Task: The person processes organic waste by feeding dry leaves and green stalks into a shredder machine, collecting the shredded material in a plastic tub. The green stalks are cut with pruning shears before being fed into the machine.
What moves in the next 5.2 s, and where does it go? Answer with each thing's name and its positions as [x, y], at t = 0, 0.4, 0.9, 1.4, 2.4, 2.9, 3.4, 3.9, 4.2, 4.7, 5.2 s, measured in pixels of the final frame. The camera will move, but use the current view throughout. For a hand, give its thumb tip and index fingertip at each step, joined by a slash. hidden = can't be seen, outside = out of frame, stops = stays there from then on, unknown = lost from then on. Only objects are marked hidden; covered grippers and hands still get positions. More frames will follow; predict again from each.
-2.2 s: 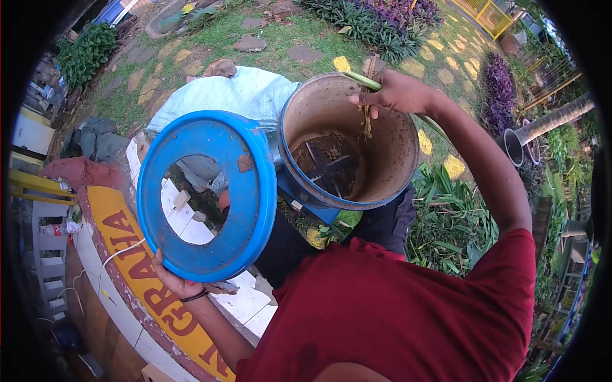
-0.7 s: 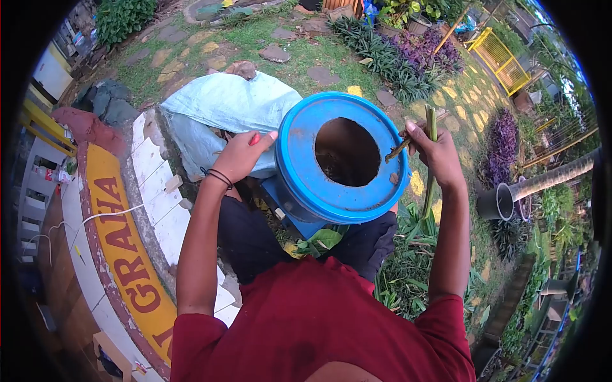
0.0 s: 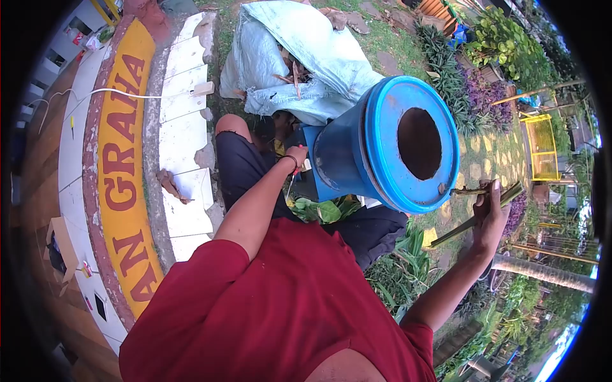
blue ring-shaped lid: [414, 143] [414, 143] [414, 143] [414, 143] [414, 143] [413, 146] [422, 140] [375, 85] [253, 58] [218, 111] [232, 131]
green plant stalk: [476, 218] [474, 222] [470, 220] [478, 200] [499, 211] [489, 214] [480, 209] [494, 205] [497, 192] [478, 137] [443, 51]
dry brown twig: [471, 191] [471, 193] [470, 189] [466, 173] [455, 206] [454, 210] [456, 189] [463, 182] [471, 175] [431, 134] [372, 56]
red-handled pruning shears: [308, 156] [295, 178] [295, 178] [293, 178] [289, 170] [389, 77] [407, 68] [307, 112] [257, 142] [203, 179] [209, 184]
left hand: [309, 146]/[304, 155] [302, 157]/[304, 164] [307, 159]/[306, 163] [305, 158]/[306, 160] [301, 146]/[302, 149] [412, 86]/[392, 82] [425, 83]/[417, 76] [335, 11]/[327, 26] [199, 58]/[211, 61] [184, 133]/[191, 132] [193, 147]/[198, 144]
right hand: [498, 179]/[487, 181] [494, 186]/[484, 187] [491, 181]/[481, 181] [487, 157]/[475, 160] [502, 187]/[491, 189] [495, 189]/[484, 194] [488, 181]/[477, 187] [502, 174]/[489, 183] [500, 161]/[489, 169] [463, 125]/[464, 141] [403, 31]/[406, 49]

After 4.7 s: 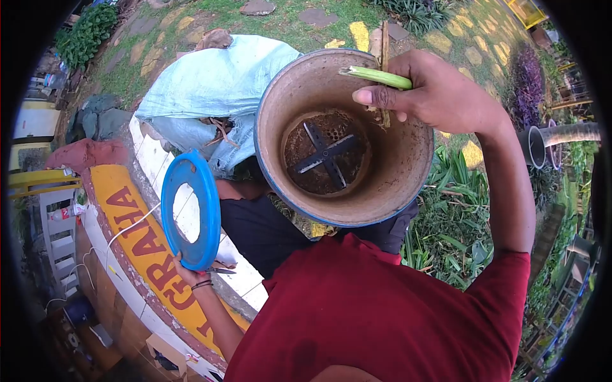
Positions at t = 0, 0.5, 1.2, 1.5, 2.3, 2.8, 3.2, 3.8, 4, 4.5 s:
blue ring-shaped lid: [189, 210] [213, 211] [226, 211] [228, 208] [232, 203] stops
green plant stalk: [406, 86] [217, 51] [183, 58] [210, 64] [113, 206] [154, 192] [161, 204] stops
dry brown twig: [384, 76] [254, 58] [224, 151] stops
red-handled pruning shears: [216, 268] [223, 267] [232, 279] [234, 276] [138, 242] [163, 219] [172, 226] stops
left hand: [177, 252]/[183, 243] [193, 251]/[196, 243] [214, 253]/[219, 257] [237, 259]/[246, 265] [113, 217]/[135, 190] [161, 193]/[169, 192] [173, 209]/[178, 208] [169, 213]/[173, 212] [173, 213]/[177, 213] [174, 216]/[179, 216]
right hand: [360, 98]/[393, 105] [160, 106]/[199, 94] [132, 111]/[158, 80] [148, 115]/[178, 85] [42, 196]/[77, 165] [345, 174]/[331, 170] [319, 192]/[298, 177] [310, 190]/[314, 168] [309, 194]/[317, 182] [311, 190]/[316, 189]

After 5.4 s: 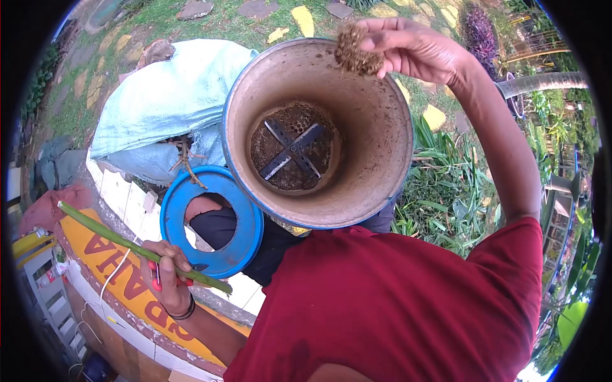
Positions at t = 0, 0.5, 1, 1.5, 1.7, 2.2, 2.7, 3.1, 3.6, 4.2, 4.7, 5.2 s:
green plant stalk: [143, 252] [164, 270] [169, 247] [155, 282] [154, 281] [151, 280] [149, 281] [146, 285] [152, 280] [153, 274] [152, 268] [154, 264]
red-handled pruning shears: [167, 276] [185, 294] [197, 283] [176, 309] [174, 308] [174, 307] [172, 308] [168, 308] [172, 303] [173, 298] [171, 292] [173, 288]
brown clump of shredded residue: [357, 52] [381, 57] hidden hidden hidden hidden hidden hidden hidden hidden hidden hidden
left hand: [164, 257]/[168, 251] [181, 270]/[182, 262] [201, 255]/[198, 248] [185, 294]/[186, 286] [182, 294]/[186, 288] [182, 293]/[186, 287] [182, 294]/[185, 287] [177, 297]/[182, 289] [179, 292]/[183, 285] [181, 288]/[184, 278] [178, 283]/[183, 274] [183, 278]/[186, 269]
right hand: [367, 42]/[348, 35] [387, 41]/[387, 33] [354, 58]/[333, 60] [308, 130]/[288, 120] [306, 136]/[287, 121] [317, 141]/[302, 128] [328, 144]/[324, 138] [323, 175]/[322, 175] [321, 151]/[322, 150] [323, 181]/[310, 153] [315, 189]/[313, 181] [279, 191]/[285, 186]

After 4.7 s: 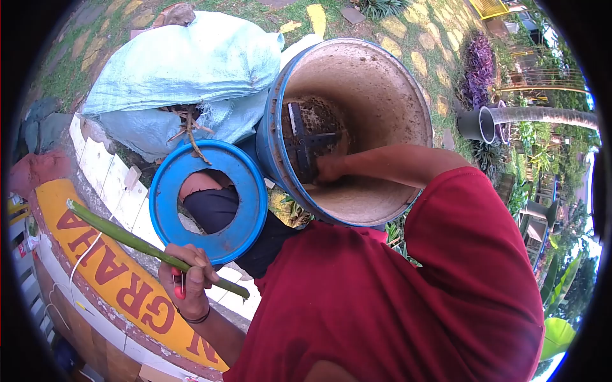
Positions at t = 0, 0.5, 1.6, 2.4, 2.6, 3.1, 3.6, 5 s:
right hand: [318, 183]/[316, 175] [283, 180]/[287, 176] [318, 115]/[308, 106] [312, 106]/[313, 111] [311, 117]/[315, 112] [319, 112]/[324, 118] [310, 131]/[320, 114] [313, 129]/[303, 123]

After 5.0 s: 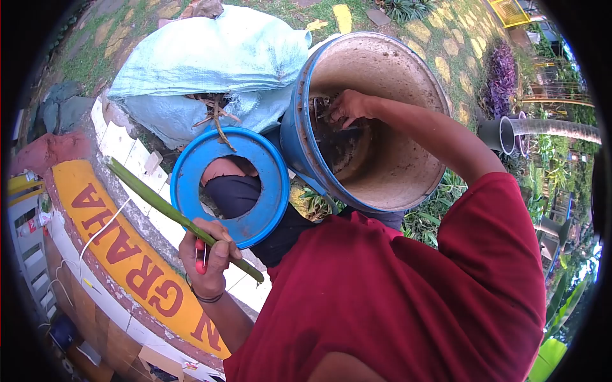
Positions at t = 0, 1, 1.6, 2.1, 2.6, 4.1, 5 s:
blue ring-shaped lid: [229, 188] [229, 188] [229, 188] [229, 188] [227, 192] [392, 126] [386, 111]
green plant stalk: [184, 221] [248, 231] [388, 165] [505, 189] [540, 233] [479, 133] [460, 108]
red-handled pruning shears: [202, 257] [260, 267] [348, 239] [330, 230] [176, 242] [290, 128] hidden
left hand: [222, 242]/[222, 234] [278, 240]/[268, 233] [398, 223]/[383, 207] [390, 234]/[373, 202] [186, 229]/[187, 237] [328, 132]/[317, 133] [299, 112]/[268, 133]
right hand: [337, 125]/[327, 119] [423, 47]/[427, 45] [536, 125]/[487, 40] [583, 116]/[555, 157] [575, 201]/[548, 222] [474, 136]/[471, 129] [456, 113]/[455, 110]

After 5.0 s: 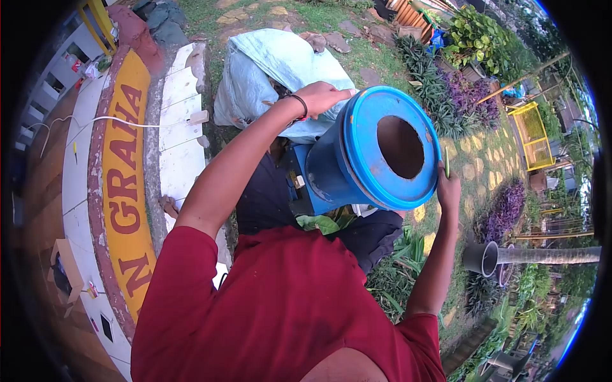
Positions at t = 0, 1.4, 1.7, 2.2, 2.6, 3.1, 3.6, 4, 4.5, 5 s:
green plant stalk: [447, 164] [425, 242] [412, 252] [414, 226] [407, 224] [444, 219] [501, 209] [445, 123] [369, 146] [363, 150]
red-handled pruning shears: hidden [289, 199] [281, 189] [290, 198] [289, 217] [292, 208] [295, 198] [292, 196] [294, 198] [290, 203]
left hand: [351, 101]/[327, 108] [300, 176]/[301, 180] [293, 164]/[302, 168] [300, 174]/[301, 182] [300, 168]/[305, 175] [302, 169]/[307, 177] [307, 168]/[311, 176] [305, 177]/[303, 181] [303, 172]/[306, 180] [302, 173]/[307, 181]
right hand: [442, 163]/[443, 169] [433, 213]/[422, 216] [415, 224]/[407, 229] [410, 220]/[402, 223] [404, 214]/[397, 219] [405, 213]/[399, 219] [557, 196]/[540, 186] [436, 108]/[428, 116] [376, 152]/[376, 149] [370, 160]/[370, 160]

